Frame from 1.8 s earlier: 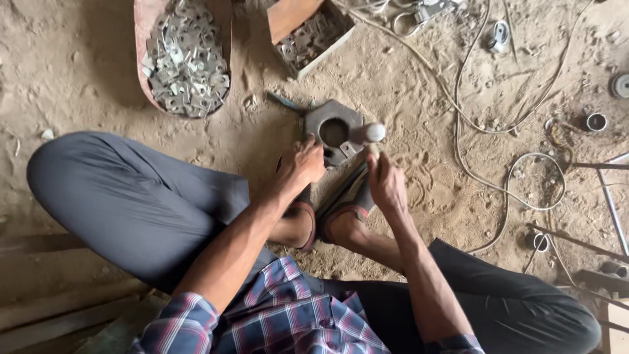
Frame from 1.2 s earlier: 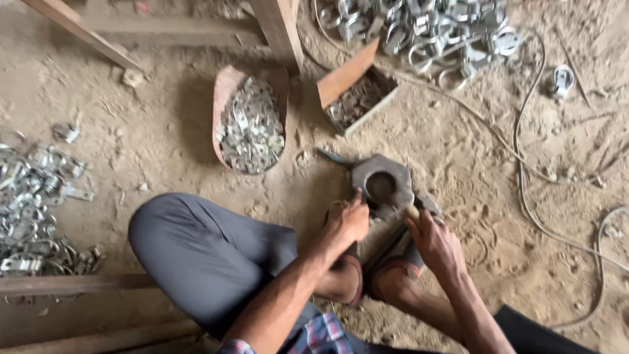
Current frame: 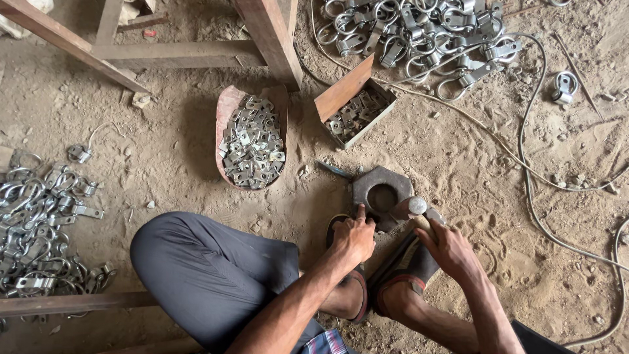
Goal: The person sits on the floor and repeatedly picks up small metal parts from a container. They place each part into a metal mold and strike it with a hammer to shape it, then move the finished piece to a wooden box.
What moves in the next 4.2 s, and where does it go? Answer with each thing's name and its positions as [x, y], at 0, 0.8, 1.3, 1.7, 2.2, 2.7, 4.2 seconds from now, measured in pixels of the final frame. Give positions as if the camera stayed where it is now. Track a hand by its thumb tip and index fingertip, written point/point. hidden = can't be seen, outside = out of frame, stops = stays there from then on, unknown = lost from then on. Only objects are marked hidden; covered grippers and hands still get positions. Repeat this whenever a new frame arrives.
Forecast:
ball-peen hammer with wooden handle: [417, 215] [416, 210] [412, 210] [404, 216] stops
left hand: [371, 244]/[369, 220] [367, 232]/[366, 215] stops
right hand: [422, 233]/[427, 235] [421, 226]/[429, 227] [411, 226]/[425, 216] [404, 233]/[413, 225] [402, 235]/[411, 229] [405, 240]/[411, 225] [405, 237]/[414, 231]

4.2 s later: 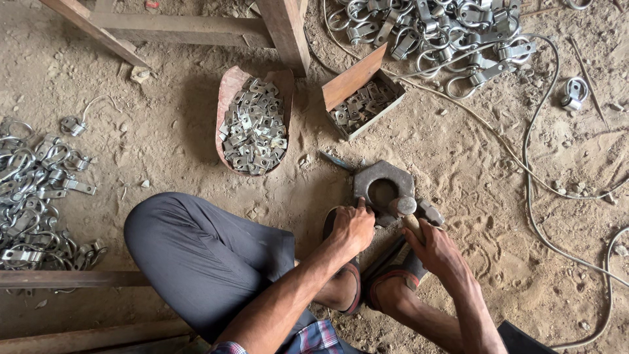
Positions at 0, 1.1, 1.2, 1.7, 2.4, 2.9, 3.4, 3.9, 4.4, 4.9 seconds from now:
ball-peen hammer with wooden handle: [408, 214] [413, 213] [412, 213] [414, 214] [411, 210] [426, 197] [402, 200] [428, 196] [412, 205] [426, 203]
right hand: [407, 233]/[416, 227] [412, 229]/[424, 228] [412, 231]/[423, 229] [412, 236]/[424, 232] [410, 230]/[423, 227] [422, 212]/[432, 211] [403, 214]/[416, 214] [422, 209]/[427, 208] [409, 221]/[422, 216] [420, 214]/[430, 217]

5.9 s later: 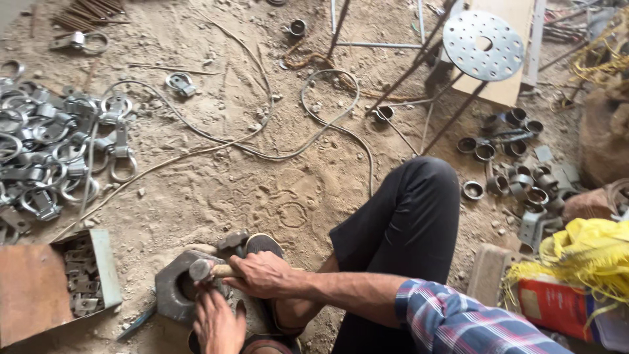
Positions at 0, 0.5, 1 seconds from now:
ball-peen hammer with wooden handle: [212, 270] [222, 262] [225, 264]
left hand: [243, 308]/[206, 282] [227, 302]/[211, 293] [217, 298]/[201, 296]

